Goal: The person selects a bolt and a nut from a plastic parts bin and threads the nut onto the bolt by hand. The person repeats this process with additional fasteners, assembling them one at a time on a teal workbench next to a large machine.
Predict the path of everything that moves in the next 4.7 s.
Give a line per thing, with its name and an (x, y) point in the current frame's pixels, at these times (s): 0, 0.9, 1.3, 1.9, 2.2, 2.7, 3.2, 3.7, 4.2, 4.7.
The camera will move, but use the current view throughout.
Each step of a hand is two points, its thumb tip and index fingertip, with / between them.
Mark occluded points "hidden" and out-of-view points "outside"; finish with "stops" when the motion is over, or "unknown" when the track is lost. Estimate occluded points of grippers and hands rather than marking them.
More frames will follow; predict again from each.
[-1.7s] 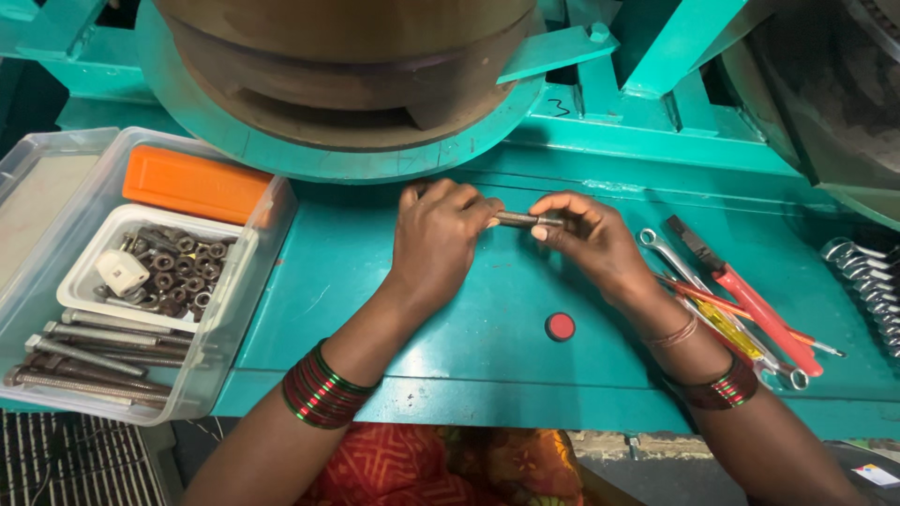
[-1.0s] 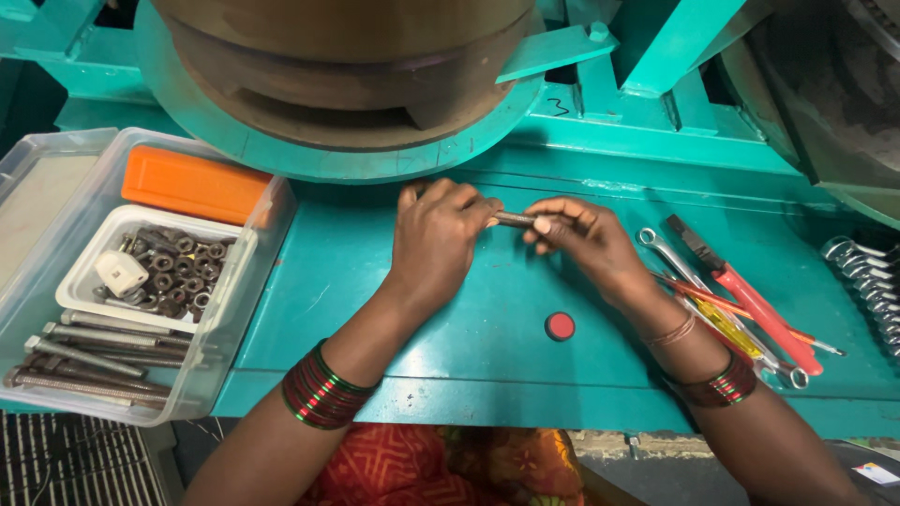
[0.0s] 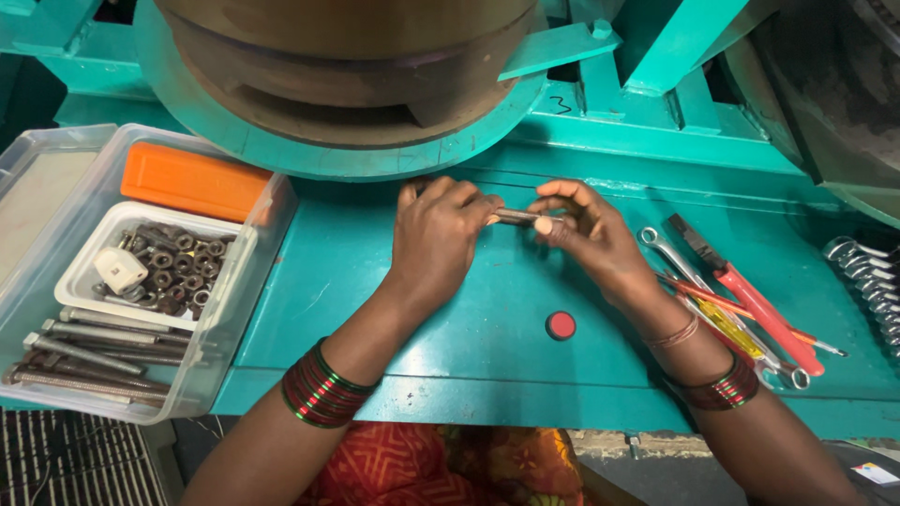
right hand: (548, 229)/(545, 202) (546, 214)/(529, 214) (544, 218)/(532, 213) (539, 231)/(535, 212) (539, 222)/(535, 209) (548, 221)/(549, 204) (551, 225)/(549, 200) (595, 192)/(566, 196) (604, 190)/(569, 172) (610, 183)/(576, 159)

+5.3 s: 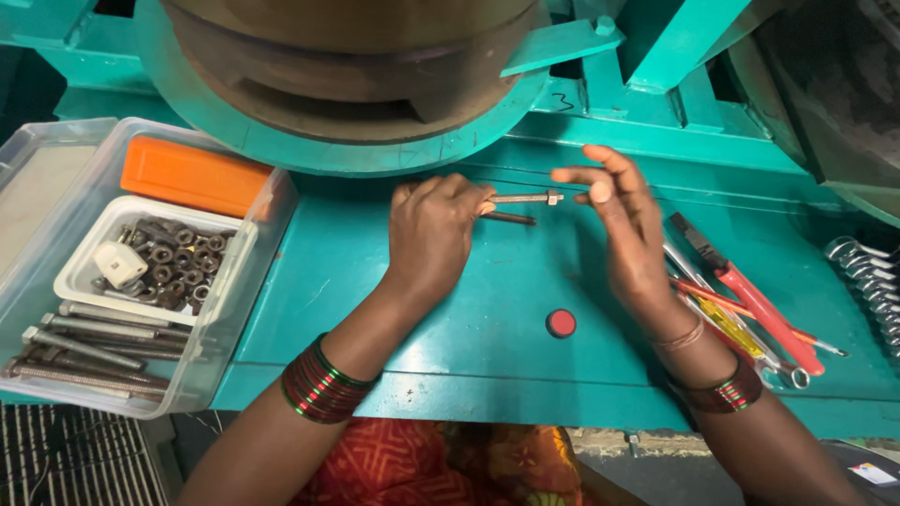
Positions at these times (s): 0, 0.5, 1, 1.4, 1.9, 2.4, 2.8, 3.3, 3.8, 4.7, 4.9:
right hand: (600, 188)/(588, 154) (597, 182)/(574, 155) (609, 180)/(581, 159) (558, 213)/(551, 202) (560, 214)/(557, 185) (564, 206)/(557, 182) (558, 216)/(553, 186) (559, 204)/(544, 190) (557, 208)/(547, 188) (557, 203)/(547, 191) (558, 211)/(554, 188)

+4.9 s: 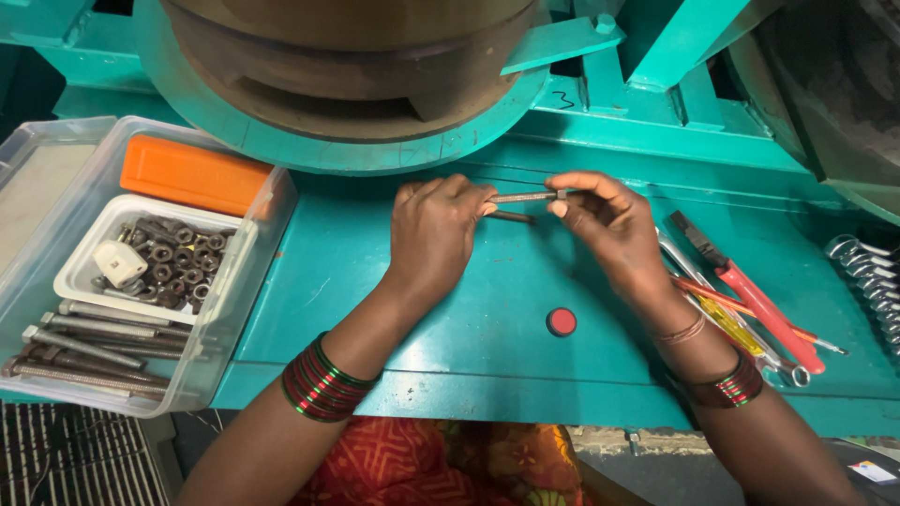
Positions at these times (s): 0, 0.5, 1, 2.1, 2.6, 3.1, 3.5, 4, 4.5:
right hand: (557, 210)/(553, 188) (557, 212)/(554, 194) (560, 209)/(561, 181) (568, 204)/(566, 173) (558, 211)/(554, 190) (562, 209)/(559, 186) (573, 206)/(567, 203) (569, 195)/(565, 182) (568, 199)/(565, 185)

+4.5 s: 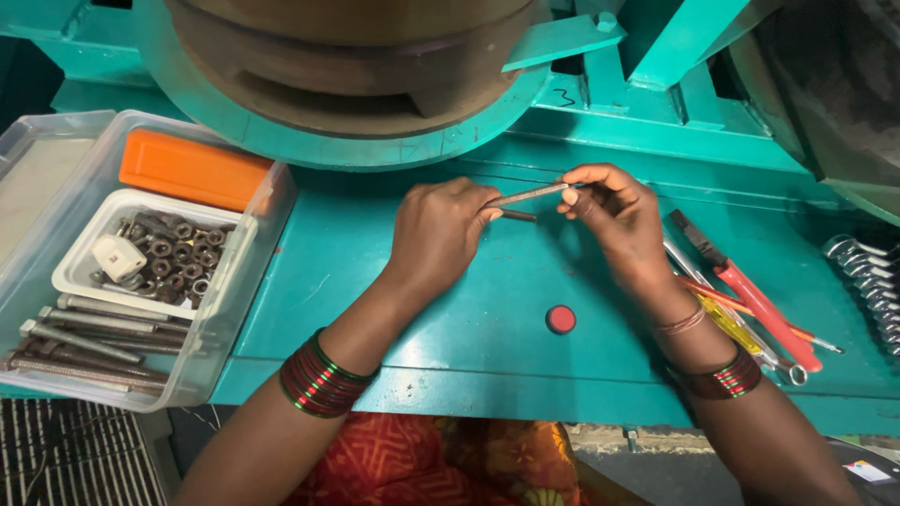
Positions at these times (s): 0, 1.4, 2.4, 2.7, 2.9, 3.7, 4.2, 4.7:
long steel bolt: (517, 198) (520, 207) (522, 205) (519, 198) (523, 194) (476, 207) (122, 337) (50, 374)
steel hex nut: (571, 186) (527, 246) stops
left hand: (502, 212)/(498, 197) (504, 217)/(508, 202) (509, 218)/(511, 202) (499, 203)/(505, 186) (492, 201)/(505, 181) (444, 214)/(449, 197) (93, 336)/(95, 318) (33, 368)/(56, 352)
right hand: (569, 197)/(565, 183) (528, 250)/(521, 236) (546, 221)/(545, 199) (555, 209)/(557, 189) (560, 214)/(560, 192) (538, 222)/(542, 222) (231, 348)/(216, 331) (135, 381)/(119, 368)

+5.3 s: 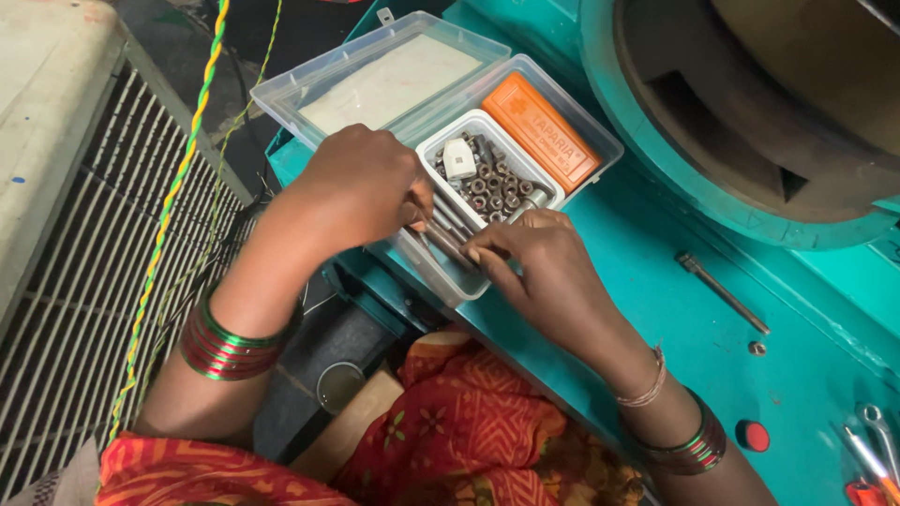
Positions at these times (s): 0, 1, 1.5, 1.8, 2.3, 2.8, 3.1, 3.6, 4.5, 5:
steel hex nut: (758, 347) (758, 347) (758, 347) (758, 347) (758, 347) (758, 347) (758, 347) (734, 346) (484, 197) hidden
left hand: (411, 214)/(418, 218) (465, 213)/(482, 211) (428, 176)/(410, 178) (429, 186)/(404, 187) (461, 201)/(437, 194) (561, 238)/(543, 218) (521, 200)/(505, 178) (459, 172)/(445, 169) (454, 176)/(450, 174) (454, 166)/(448, 169)
right hand: (473, 259)/(471, 254) (475, 253)/(473, 245) (475, 252)/(473, 245) (474, 252)/(473, 247) (481, 255)/(484, 248) (615, 309)/(616, 282) (754, 347)/(752, 326) (754, 361)/(744, 342) (494, 210)/(487, 192) (468, 204)/(461, 192)

